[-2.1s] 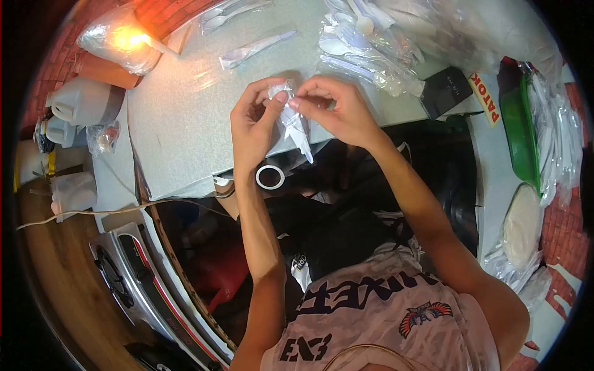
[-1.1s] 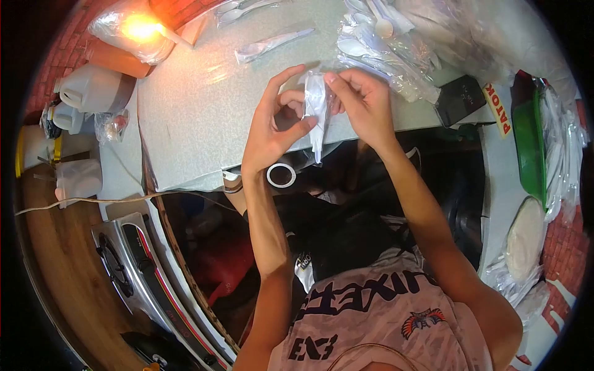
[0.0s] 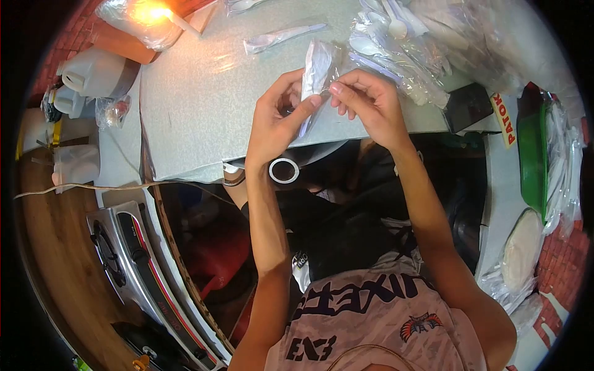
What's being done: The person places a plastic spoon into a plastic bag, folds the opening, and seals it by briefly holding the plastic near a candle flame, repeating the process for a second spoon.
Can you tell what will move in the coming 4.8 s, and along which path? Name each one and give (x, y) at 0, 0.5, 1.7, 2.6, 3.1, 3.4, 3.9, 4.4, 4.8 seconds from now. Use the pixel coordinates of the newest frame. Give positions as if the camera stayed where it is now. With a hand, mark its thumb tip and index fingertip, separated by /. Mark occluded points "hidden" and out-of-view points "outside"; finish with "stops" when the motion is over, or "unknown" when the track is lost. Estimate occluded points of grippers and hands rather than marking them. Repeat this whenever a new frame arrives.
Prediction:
left hand: (319, 100)/(312, 74) (319, 100)/(313, 74) (319, 99)/(312, 73) (310, 86)/(318, 76) (294, 81)/(303, 75) (295, 81)/(304, 73) (305, 86)/(308, 77) (293, 82)/(303, 75) (296, 86)/(307, 77)
right hand: (335, 91)/(332, 94) (327, 94)/(326, 97) (317, 96)/(326, 93) (319, 100)/(323, 101) (322, 100)/(325, 102) (317, 99)/(320, 98) (319, 98)/(322, 103) (330, 100)/(331, 109) (320, 96)/(321, 104)

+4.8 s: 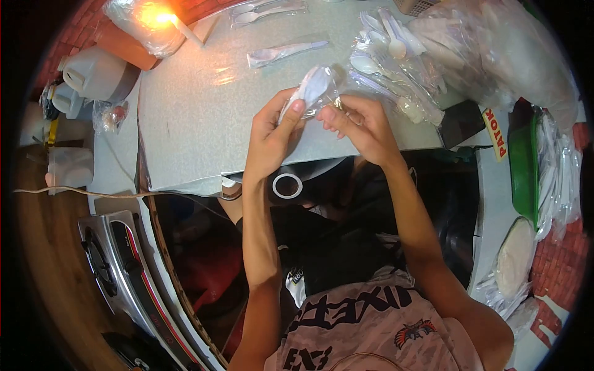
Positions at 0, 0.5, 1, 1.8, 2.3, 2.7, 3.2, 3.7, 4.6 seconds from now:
napkin-wrapped white plastic spoon: (308, 93) (312, 95) (307, 94) (300, 95) (288, 86) (301, 91) (302, 100) (302, 100) (297, 89)
narrow clear plastic bag: (315, 97) (318, 99) (314, 99) (311, 94) (298, 80) (319, 77) (319, 85) (316, 86) (298, 91)
left hand: (300, 102)/(310, 94) (301, 104)/(311, 94) (298, 105)/(309, 91) (282, 96)/(297, 91) (283, 99)/(290, 87) (288, 103)/(297, 95) (301, 121)/(299, 93) (289, 127)/(298, 92) (285, 101)/(298, 89)
right hand: (323, 113)/(323, 121) (325, 118)/(322, 123) (325, 111)/(326, 121) (353, 106)/(349, 111) (370, 94)/(361, 102) (373, 59)/(356, 53) (382, 52)/(362, 51) (396, 48)/(366, 45) (299, 119)/(301, 112)

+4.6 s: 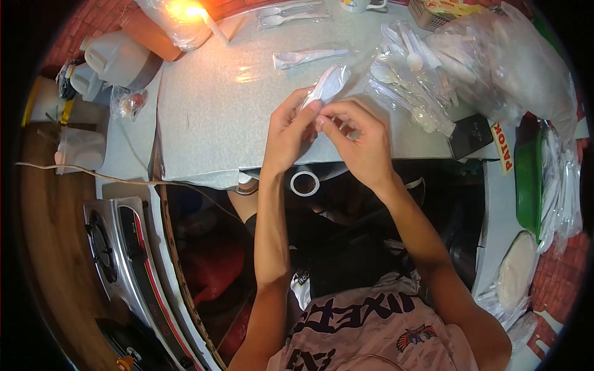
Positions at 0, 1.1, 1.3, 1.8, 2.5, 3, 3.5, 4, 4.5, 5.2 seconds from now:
napkin-wrapped white plastic spoon: (322, 91) (297, 84) (301, 82) (315, 94) (320, 106) (324, 106) (325, 109) (323, 108) (330, 107) (335, 104)
narrow clear plastic bag: (323, 94) (297, 85) (302, 83) (315, 92) (320, 98) (323, 100) (324, 108) (322, 106) (327, 107) (333, 104)
left hand: (310, 101)/(322, 92) (288, 87)/(304, 82) (294, 88)/(306, 81) (309, 97)/(314, 78) (312, 40)/(313, 39) (316, 52)/(315, 46) (310, 96)/(315, 86) (310, 72)/(311, 70) (322, 67)/(322, 63) (327, 67)/(328, 65)
right hand: (323, 119)/(325, 113) (353, 114)/(348, 110) (374, 105)/(364, 100) (370, 61)/(376, 49) (323, 40)/(335, 24) (328, 49)/(338, 30) (341, 91)/(342, 72) (333, 78)/(339, 63) (338, 68)/(351, 58) (344, 65)/(359, 54)

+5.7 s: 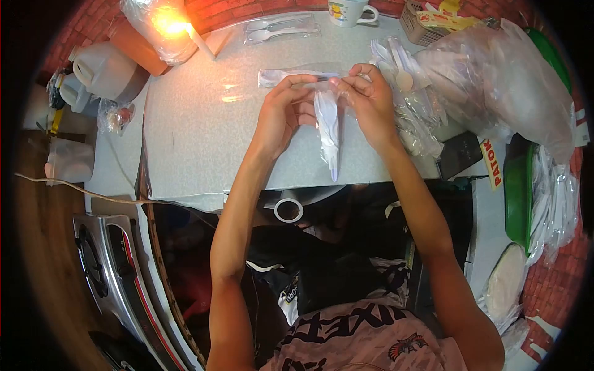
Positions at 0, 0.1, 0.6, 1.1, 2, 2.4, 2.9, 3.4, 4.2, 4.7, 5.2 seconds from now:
napkin-wrapped white plastic spoon: (328, 130) (331, 130) (327, 134) (318, 127) (355, 79) (317, 110) (327, 144) (326, 138) (330, 144) stops
narrow clear plastic bag: (327, 129) (330, 128) (326, 133) (317, 126) (352, 81) (317, 107) (325, 136) (324, 138) (328, 143) (327, 147) (325, 147)
left hand: (307, 83)/(316, 83) (314, 89)/(323, 87) (317, 91)/(322, 92) (304, 81)/(307, 83) (323, 106)/(321, 101) (302, 90)/(311, 74) (325, 99)/(322, 93) (311, 98)/(313, 91) (320, 117)/(321, 109) (321, 130)/(327, 114) (318, 134)/(329, 114)
right hand: (334, 81)/(348, 73) (337, 79)/(350, 74) (339, 82)/(349, 72) (327, 94)/(344, 77) (365, 73)/(383, 69) (324, 103)/(340, 87) (349, 78)/(353, 66) (336, 93)/(346, 72) (336, 107)/(342, 75) (344, 141)/(342, 126) (341, 142)/(340, 133)

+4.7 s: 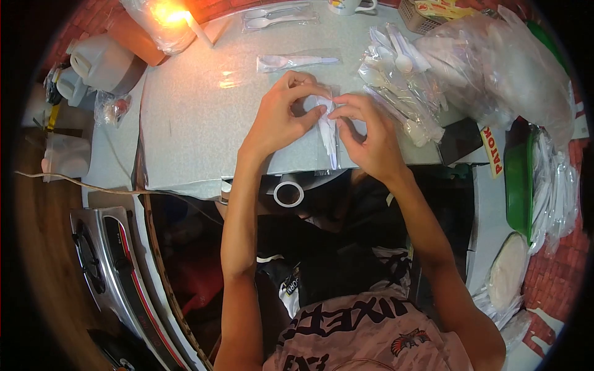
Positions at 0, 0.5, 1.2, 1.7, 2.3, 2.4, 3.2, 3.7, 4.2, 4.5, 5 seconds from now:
napkin-wrapped white plastic spoon: (328, 130) (327, 129) (326, 130) (326, 130) (326, 131) (326, 131) (325, 134) (316, 131) (315, 129) (311, 128) (308, 130)
narrow clear plastic bag: (327, 129) (325, 129) (325, 130) (326, 130) (326, 131) (326, 131) (324, 134) (316, 131) (314, 128) (311, 126) (308, 128)
left hand: (321, 113)/(327, 96) (318, 117)/(329, 96) (322, 116)/(329, 97) (324, 117)/(329, 98) (322, 115)/(328, 96) (321, 113)/(328, 95) (326, 110)/(324, 85) (305, 89)/(309, 90) (301, 82)/(301, 98) (294, 74)/(298, 95) (305, 84)/(303, 78)
right hand: (345, 123)/(343, 107) (342, 124)/(340, 114) (337, 132)/(336, 125) (345, 147)/(338, 134) (342, 139)/(333, 124) (342, 139)/(333, 125) (336, 98)/(338, 88) (327, 88)/(322, 91) (320, 86)/(317, 96) (311, 104)/(309, 110) (310, 109)/(309, 108)

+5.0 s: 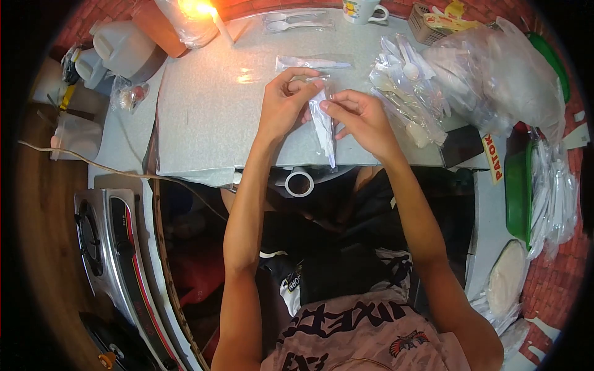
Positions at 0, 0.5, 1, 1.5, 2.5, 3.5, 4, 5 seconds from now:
napkin-wrapped white plastic spoon: (322, 125) (323, 125) (326, 123) (327, 121) (325, 96) (218, 66) (221, 51) (229, 34)
narrow clear plastic bag: (322, 123) (323, 122) (326, 120) (327, 118) (325, 95) (218, 64) (219, 48) (227, 32)
left hand: (321, 83)/(320, 78) (320, 81)/(317, 73) (320, 81)/(316, 75) (318, 80)/(315, 74) (321, 81)/(316, 67) (217, 52)/(225, 51) (206, 41)/(217, 37) (209, 24)/(223, 25)
right hand: (325, 105)/(323, 106) (324, 114)/(323, 110) (327, 116)/(328, 103) (326, 114)/(327, 108) (332, 101)/(327, 97) (219, 38)/(223, 48) (227, 38)/(232, 47) (228, 40)/(228, 45)

